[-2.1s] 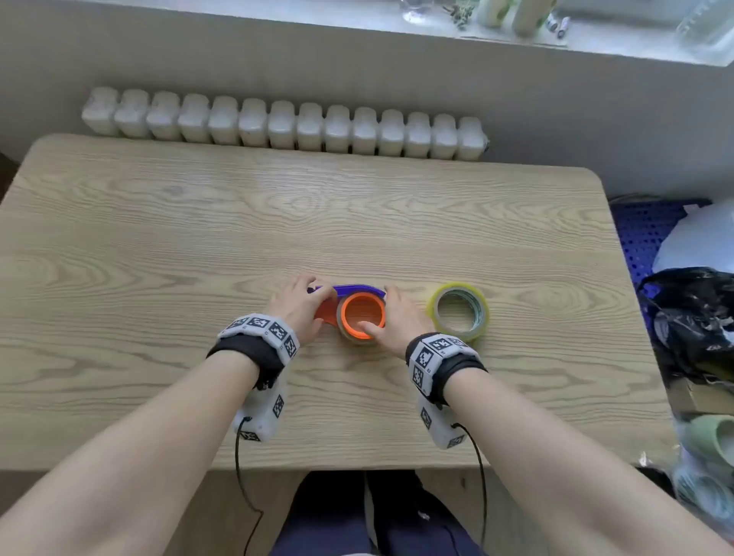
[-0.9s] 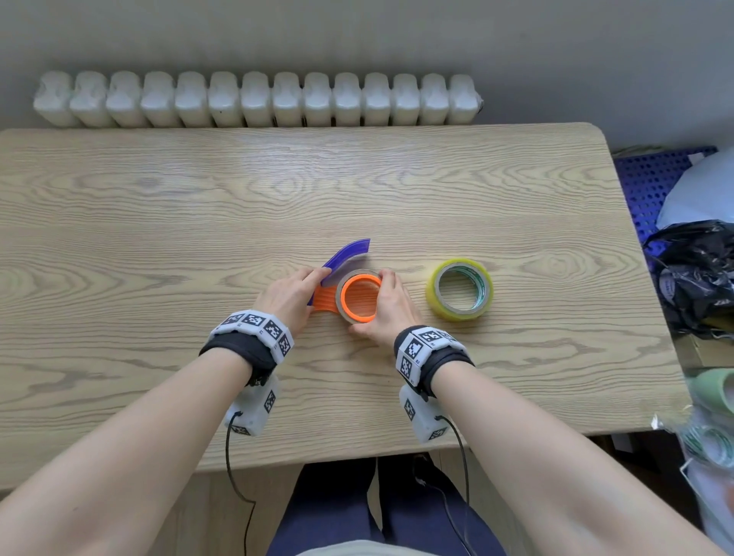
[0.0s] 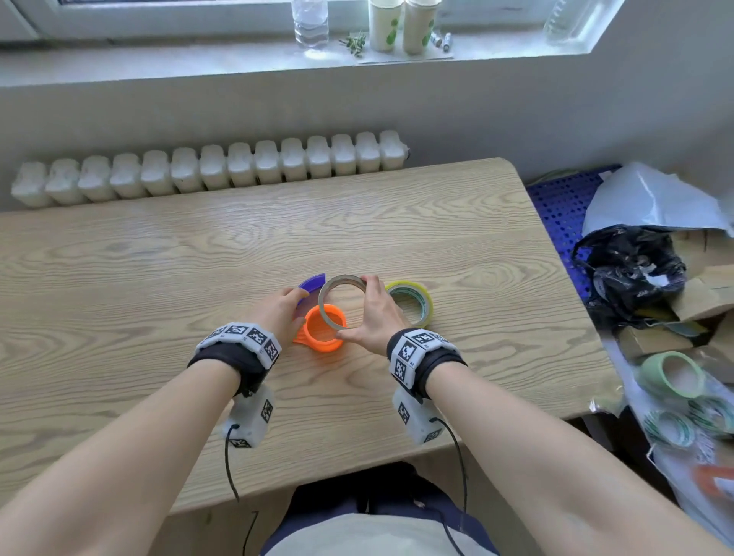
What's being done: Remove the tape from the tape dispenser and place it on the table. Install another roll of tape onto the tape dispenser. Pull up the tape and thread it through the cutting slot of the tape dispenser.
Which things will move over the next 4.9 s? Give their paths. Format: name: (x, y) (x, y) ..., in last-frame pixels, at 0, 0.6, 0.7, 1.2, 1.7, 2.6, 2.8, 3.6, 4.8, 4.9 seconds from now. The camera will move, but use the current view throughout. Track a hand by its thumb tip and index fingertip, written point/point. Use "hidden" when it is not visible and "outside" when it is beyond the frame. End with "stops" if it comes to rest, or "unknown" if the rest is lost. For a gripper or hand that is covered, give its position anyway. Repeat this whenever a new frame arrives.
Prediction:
orange and purple tape dispenser: (313, 319) (297, 313) (297, 313) (297, 313) (302, 312) (291, 328) (284, 331) (291, 330) (304, 196) (305, 189)
thin greenish tape roll: (344, 303) (459, 313) (472, 324) (469, 344) stops
thick yellow tape roll: (408, 305) (408, 305) (408, 305) (408, 305) (401, 307) (320, 302) (306, 316) (316, 333) (332, 217) (331, 214)
left hand: (303, 318)/(307, 291) (392, 312)/(399, 293) (399, 319)/(405, 302) (382, 337)/(391, 320) (327, 324)/(337, 306) (267, 346)/(267, 302) (254, 343)/(256, 307) (272, 351)/(260, 331) (277, 204)/(243, 165) (284, 189)/(232, 154)
right hand: (335, 331)/(362, 277) (439, 336)/(480, 295) (454, 346)/(496, 308) (456, 367)/(491, 330) (394, 334)/(415, 278) (312, 329)/(327, 271) (297, 344)/(309, 282) (309, 365)/(314, 298) (341, 191)/(344, 183) (343, 187)/(348, 183)

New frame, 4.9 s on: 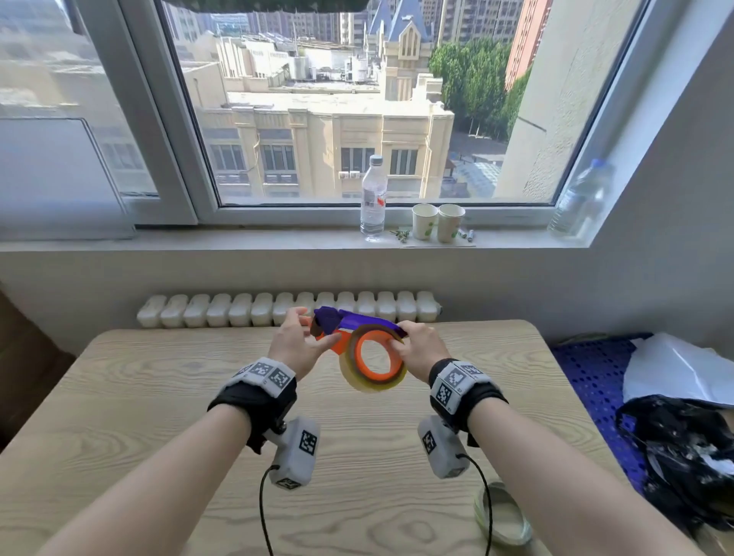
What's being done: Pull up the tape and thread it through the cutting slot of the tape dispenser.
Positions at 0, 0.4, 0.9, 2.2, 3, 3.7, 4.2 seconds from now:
orange and purple tape dispenser: (356, 337) (367, 324) (380, 314) (388, 300) (381, 294) stops
thick yellow tape roll: (373, 358) (377, 350) (384, 347) (379, 334) (375, 331) (379, 325) (380, 326)
left hand: (342, 338)/(309, 310) (363, 321)/(364, 340) (387, 341)/(398, 334) (395, 315)/(404, 308) (372, 292)/(396, 301) (380, 291)/(399, 301) (378, 291)/(399, 300)
right hand: (385, 339)/(388, 335) (391, 340)/(397, 331) (393, 338)/(398, 339) (389, 292)/(386, 298) (380, 313)/(372, 297) (387, 310)/(377, 287) (385, 307)/(378, 288)

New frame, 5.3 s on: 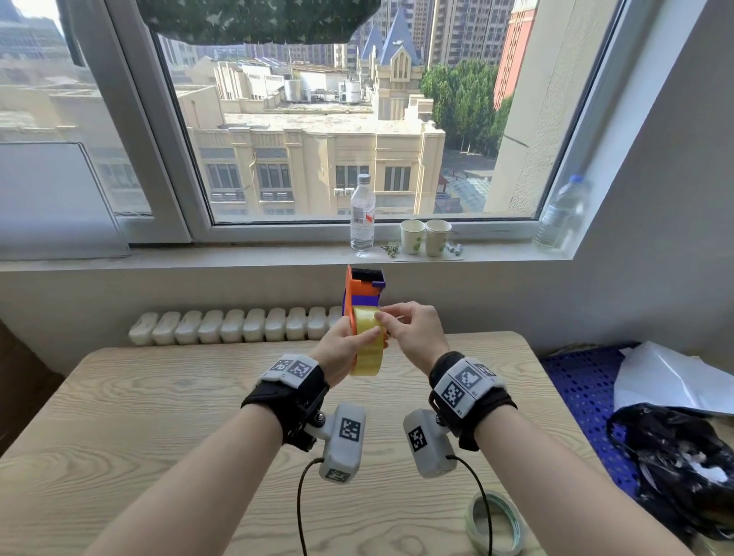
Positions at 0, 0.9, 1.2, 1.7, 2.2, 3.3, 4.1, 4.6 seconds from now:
orange and purple tape dispenser: (364, 307) (363, 313) (362, 311) (369, 315) (369, 322) (362, 308) (363, 310) (364, 314)
thick yellow tape roll: (367, 342) (366, 351) (362, 348) (367, 349) (357, 350) (347, 337) (349, 344) (347, 346)
left hand: (382, 332)/(392, 321) (382, 358)/(377, 334) (375, 335)/(376, 335) (386, 346)/(384, 342) (379, 325)/(376, 343) (370, 315)/(367, 327) (370, 322)/(366, 333) (369, 325)/(364, 337)
right hand: (377, 311)/(378, 310) (377, 318)/(383, 327) (375, 314)/(374, 317) (371, 307)/(377, 307) (367, 290)/(374, 269) (381, 262)/(383, 264) (388, 268)/(389, 273) (386, 270)/(388, 277)

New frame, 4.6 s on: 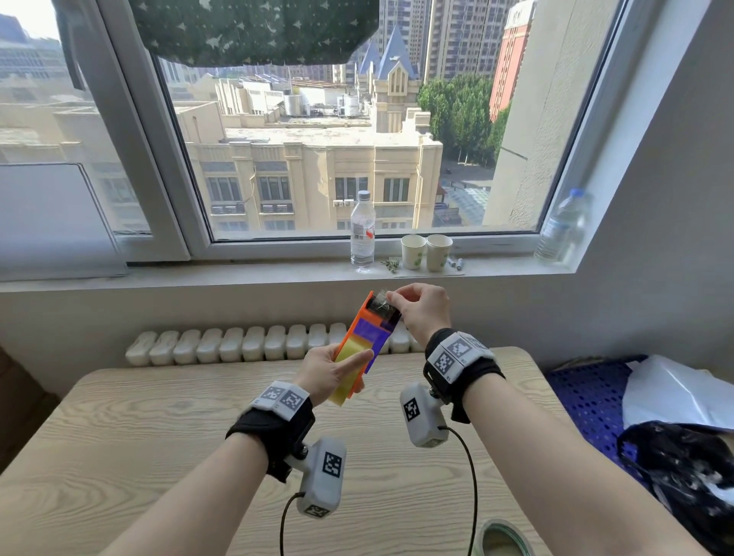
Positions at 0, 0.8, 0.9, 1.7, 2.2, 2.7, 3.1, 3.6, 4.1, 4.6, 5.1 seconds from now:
orange and purple tape dispenser: (366, 337) (365, 332) (365, 332) (375, 321) (375, 313) (343, 303) (351, 332) (346, 343) stops
thick yellow tape roll: (349, 370) (345, 364) (344, 364) (358, 345) (360, 339) (318, 313) (316, 376) (305, 381) hidden hidden hidden
left hand: (371, 349)/(366, 361) (362, 327)/(358, 349) (354, 323)/(357, 348) (354, 306)/(339, 316) (371, 316)/(373, 345) (362, 310)/(358, 321) (359, 341)/(355, 348) (358, 328)/(349, 355) (355, 332)/(343, 354) (355, 333)/(339, 355) (349, 328)/(329, 351)
right hand: (388, 291)/(390, 298) (369, 331)/(371, 316) (367, 351)/(365, 324) (376, 342)/(375, 343) (361, 326)/(373, 331) (343, 350)/(344, 323) (382, 278)/(386, 278) (385, 293)/(384, 293) (400, 290)/(397, 291) (394, 295)/(389, 297) (376, 298)/(372, 300)

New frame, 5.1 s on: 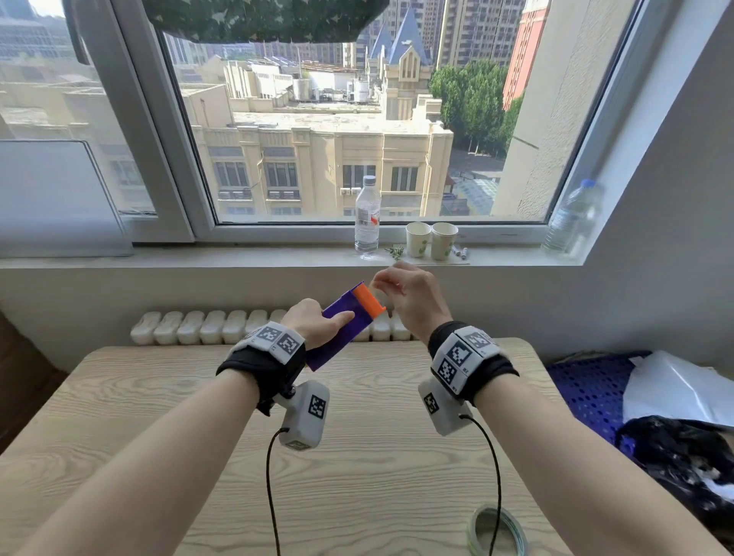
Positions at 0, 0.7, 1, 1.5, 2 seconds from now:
orange and purple tape dispenser: (343, 324) (341, 364) (336, 430) (338, 478) (342, 478)
thick yellow tape roll: hidden (322, 353) (309, 426) (310, 474) (313, 476)
left hand: (350, 312)/(329, 335) (340, 369)/(328, 377) (336, 445)/(317, 445) (340, 497)/(320, 493) (344, 497)/(324, 493)
right hand: (377, 283)/(373, 284) (385, 314)/(385, 319) (376, 382)/(377, 386) (382, 452)/(384, 455) (386, 467)/(391, 471)

